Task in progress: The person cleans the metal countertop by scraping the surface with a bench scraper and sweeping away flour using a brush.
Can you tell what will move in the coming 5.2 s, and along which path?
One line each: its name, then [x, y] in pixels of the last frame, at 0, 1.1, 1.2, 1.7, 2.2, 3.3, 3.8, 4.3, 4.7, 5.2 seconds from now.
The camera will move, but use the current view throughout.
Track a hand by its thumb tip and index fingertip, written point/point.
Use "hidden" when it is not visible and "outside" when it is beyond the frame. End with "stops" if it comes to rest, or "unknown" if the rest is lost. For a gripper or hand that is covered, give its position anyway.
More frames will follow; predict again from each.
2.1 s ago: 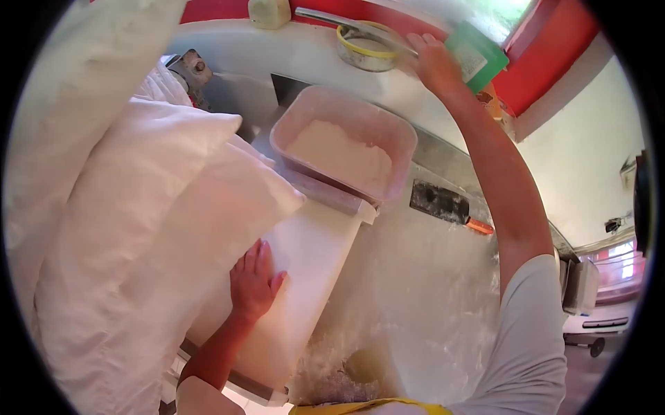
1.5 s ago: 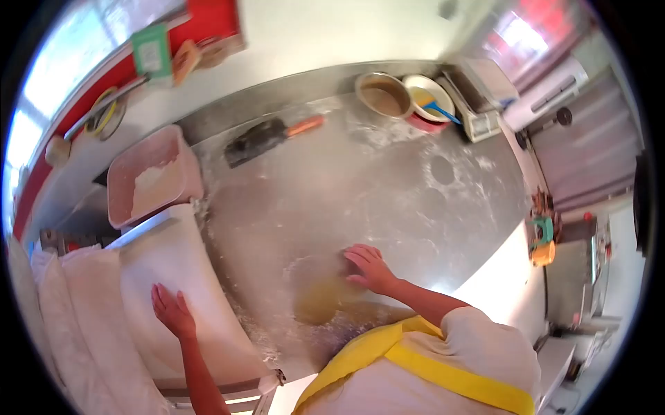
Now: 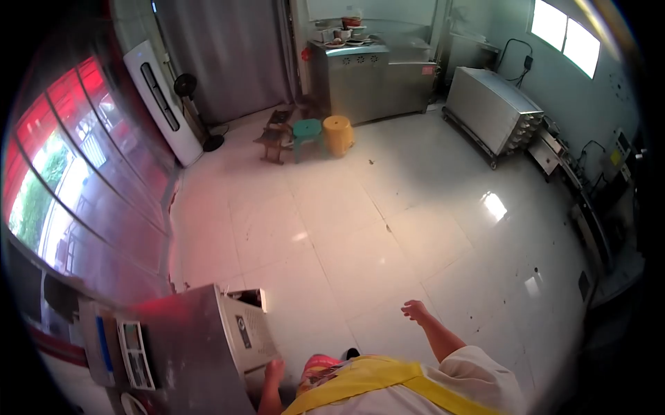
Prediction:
wooden hand brush: hidden [374, 40] [374, 40] [374, 40] [371, 36] [316, 43] [274, 145] [211, 261] [200, 341] [187, 338]
left hand: [286, 363]/[280, 362] [324, 144]/[321, 148] [318, 142]/[319, 146] [335, 86]/[337, 88] [363, 99]/[364, 103] [377, 127]/[378, 133] [427, 174]/[428, 170] [424, 260]/[423, 259] [384, 369]/[382, 372] outside
right hand: [401, 309]/[403, 306] [419, 106]/[420, 107] [408, 81]/[408, 82] [380, 41]/[381, 42] [374, 37]/[376, 38] [331, 50]/[330, 54] [291, 140]/[297, 142] [230, 263]/[237, 265] [214, 349]/[220, 351] [202, 347]/[208, 350]

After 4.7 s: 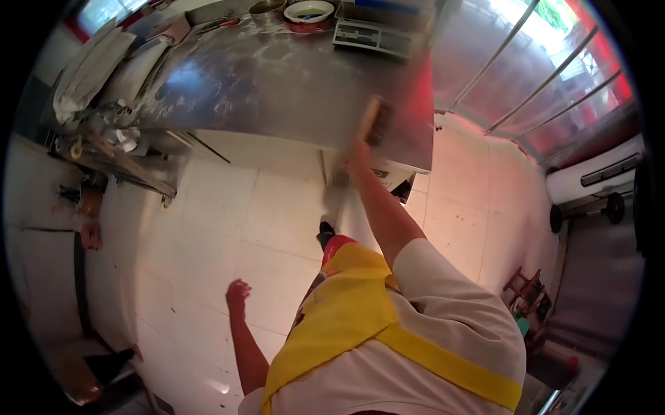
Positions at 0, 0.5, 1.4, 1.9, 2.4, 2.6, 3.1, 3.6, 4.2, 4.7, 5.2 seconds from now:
wooden hand brush: [372, 124] [381, 110] [253, 59] [264, 63] [235, 82] [273, 71] [416, 125] [368, 105] [312, 133] [383, 96] [304, 57]
left hand: [242, 285]/[242, 280] [196, 204]/[195, 205] [221, 110]/[225, 98] [221, 110]/[225, 96] [221, 110]/[224, 98] [219, 112]/[223, 100] [221, 112]/[225, 99] [221, 111]/[224, 98] [219, 110]/[222, 97] [211, 104]/[210, 91] [211, 108]/[209, 95]
right hand: [356, 137]/[352, 143] [365, 122]/[359, 127] [258, 71]/[262, 74] [271, 81]/[275, 81] [233, 96]/[237, 98] [266, 84]/[269, 89] [390, 135]/[391, 139] [349, 120]/[341, 124] [278, 159]/[278, 160] [377, 112]/[367, 116] [291, 75]/[292, 81]

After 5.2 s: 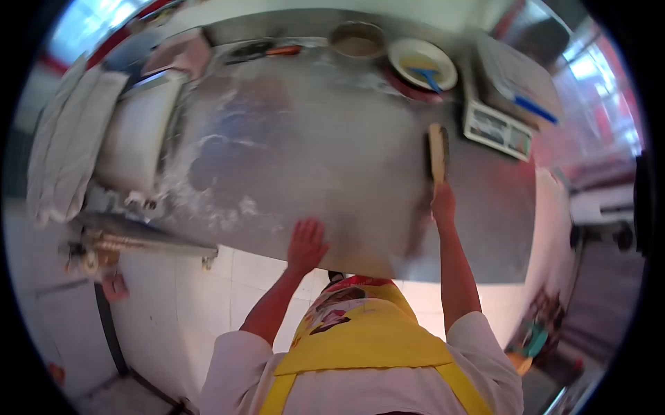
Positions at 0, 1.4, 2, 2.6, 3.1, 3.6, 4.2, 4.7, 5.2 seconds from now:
wooden hand brush: [437, 158] [282, 161] stops
dark metal scraper with orange handle: [258, 52] [238, 72] [429, 248] [481, 218] [520, 205] [480, 198] [427, 192] [390, 158] [209, 163]
left hand: [329, 244]/[321, 224] [218, 182]/[209, 170] [404, 224]/[419, 213] [466, 192]/[467, 187] [506, 193]/[506, 190] [456, 187]/[453, 185] [394, 189]/[392, 186] [347, 224]/[346, 208] [235, 206]/[228, 195]
right hand: [429, 191]/[428, 197] [256, 73]/[259, 72] [443, 277]/[447, 257] [493, 236]/[496, 217] [524, 227]/[526, 212] [492, 221]/[491, 203] [449, 210]/[441, 191] [382, 202]/[383, 199] [293, 197]/[302, 181]

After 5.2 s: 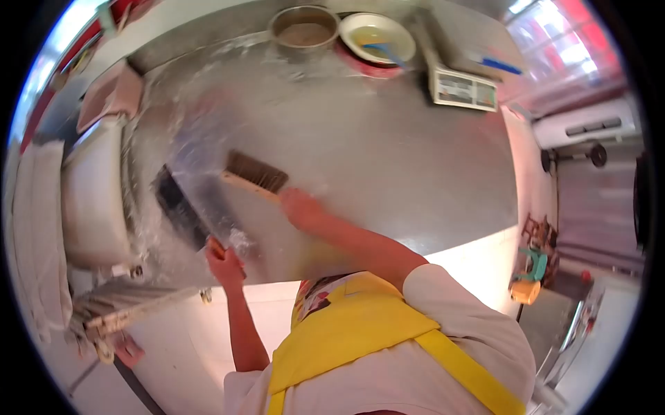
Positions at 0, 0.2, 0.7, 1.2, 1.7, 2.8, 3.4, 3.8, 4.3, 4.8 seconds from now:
wooden hand brush: [256, 181] [353, 147] [348, 150] [425, 179] [461, 152] [174, 307] [160, 314] [111, 307] [109, 281] [163, 254]
dark metal scraper with orange handle: [185, 213] [192, 196] [259, 161] [320, 168] [374, 160] stops
left hand: [229, 248]/[216, 238] [231, 234]/[220, 224] [278, 219]/[270, 209] [321, 225]/[315, 211] [368, 208]/[364, 202] [108, 269]/[103, 269] [122, 297]/[125, 296] [177, 339]/[177, 336] [168, 343]/[177, 352] [171, 330]/[179, 343]
right hand: [284, 215]/[287, 196] [373, 193]/[373, 187] [378, 188]/[379, 185] [428, 212]/[430, 214] [462, 172]/[459, 175] [201, 333]/[203, 330] [188, 337]/[187, 331] [123, 310]/[123, 304] [123, 287]/[125, 283] [191, 272]/[194, 270]

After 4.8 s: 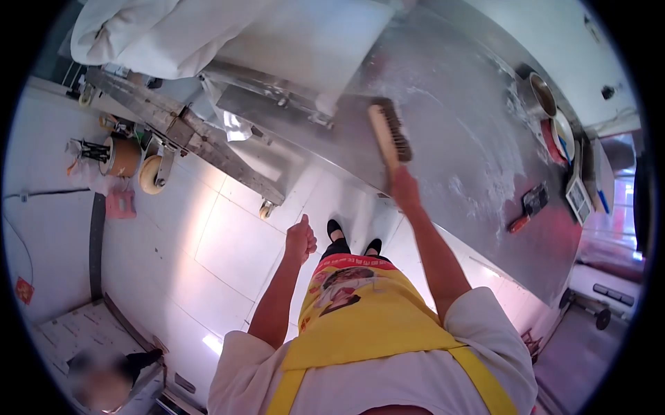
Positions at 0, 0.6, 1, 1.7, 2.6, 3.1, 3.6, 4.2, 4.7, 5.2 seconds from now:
wooden hand brush: [389, 138] [355, 151] [228, 115] [388, 175] [476, 184] stops
small scrap of dough: hidden hidden hidden hidden [508, 281] [516, 376] [528, 377] [528, 385] hidden hidden
left hand: [304, 214]/[303, 235] [273, 261]/[277, 259] [258, 298]/[263, 299] [261, 230]/[268, 247] [511, 277]/[511, 277] [518, 379]/[524, 378] [557, 331]/[555, 329] [557, 336]/[556, 336] [553, 345]/[552, 344] [529, 351]/[526, 350]
right hand: [396, 175]/[397, 176] [390, 199]/[390, 194] [235, 137]/[240, 134] [405, 216]/[406, 215] [502, 295]/[499, 289] [514, 374]/[519, 369] [530, 378]/[531, 377] [529, 389]/[528, 387] [532, 367]/[532, 367] [551, 347]/[549, 346]

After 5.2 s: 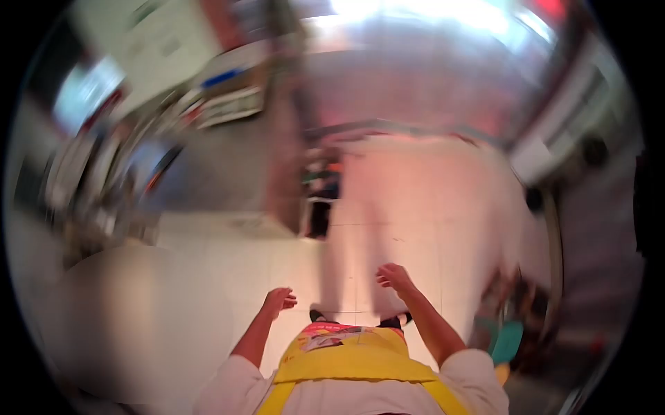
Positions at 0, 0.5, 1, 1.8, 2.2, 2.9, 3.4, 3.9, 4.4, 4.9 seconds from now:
wooden hand brush: [128, 177] [128, 177] [128, 177] [121, 172] [104, 186] [130, 149] [127, 162] [128, 171] [139, 179] [125, 157]
left hand: [288, 289]/[291, 292] [180, 306]/[187, 307] [149, 316]/[153, 317] [100, 234]/[102, 233] [101, 234]/[104, 234] [105, 224]/[107, 225] stops
right hand: [378, 267]/[376, 270] [162, 208]/[166, 205] [125, 190]/[131, 186] [122, 187]/[125, 188] [105, 186]/[108, 186] [128, 159]/[131, 160] [125, 177]/[127, 176] [125, 188]/[128, 187] [135, 195]/[139, 198] [122, 172]/[124, 175]

